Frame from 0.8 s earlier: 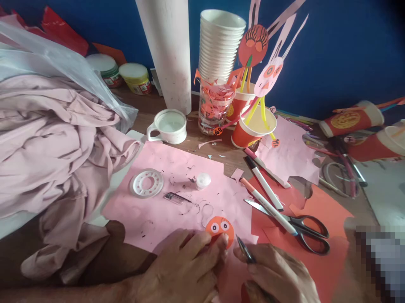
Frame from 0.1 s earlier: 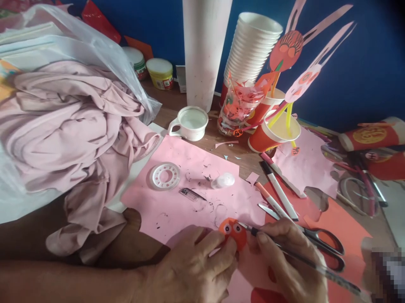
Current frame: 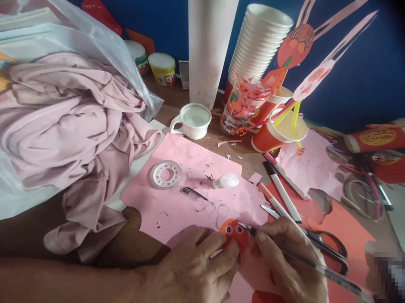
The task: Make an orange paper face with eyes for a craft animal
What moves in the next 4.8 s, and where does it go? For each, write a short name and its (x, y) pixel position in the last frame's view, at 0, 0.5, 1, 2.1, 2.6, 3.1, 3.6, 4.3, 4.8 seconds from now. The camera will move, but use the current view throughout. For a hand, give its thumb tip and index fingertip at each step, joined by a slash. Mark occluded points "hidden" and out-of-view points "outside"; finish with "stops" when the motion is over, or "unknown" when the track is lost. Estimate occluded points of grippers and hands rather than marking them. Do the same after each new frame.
black ballpoint pen with clear barrel: (297, 258) (295, 258) (290, 260) (291, 265) (314, 274) outside outside outside (296, 263)
left hand: (233, 294)/(237, 261) (235, 292)/(238, 260) (234, 292)/(237, 263) (231, 301)/(234, 268) (234, 285)/(239, 261) (231, 293)/(237, 273) outside/(235, 270) outside/(238, 269) outside/(235, 268)
right hand: (259, 231)/(260, 243) (256, 231)/(259, 243) (254, 231)/(256, 244) (256, 237)/(258, 251) (282, 247)/(294, 246) (259, 263)/(256, 266) (258, 253)/(256, 252) (267, 274)/(267, 270) (251, 233)/(255, 245)

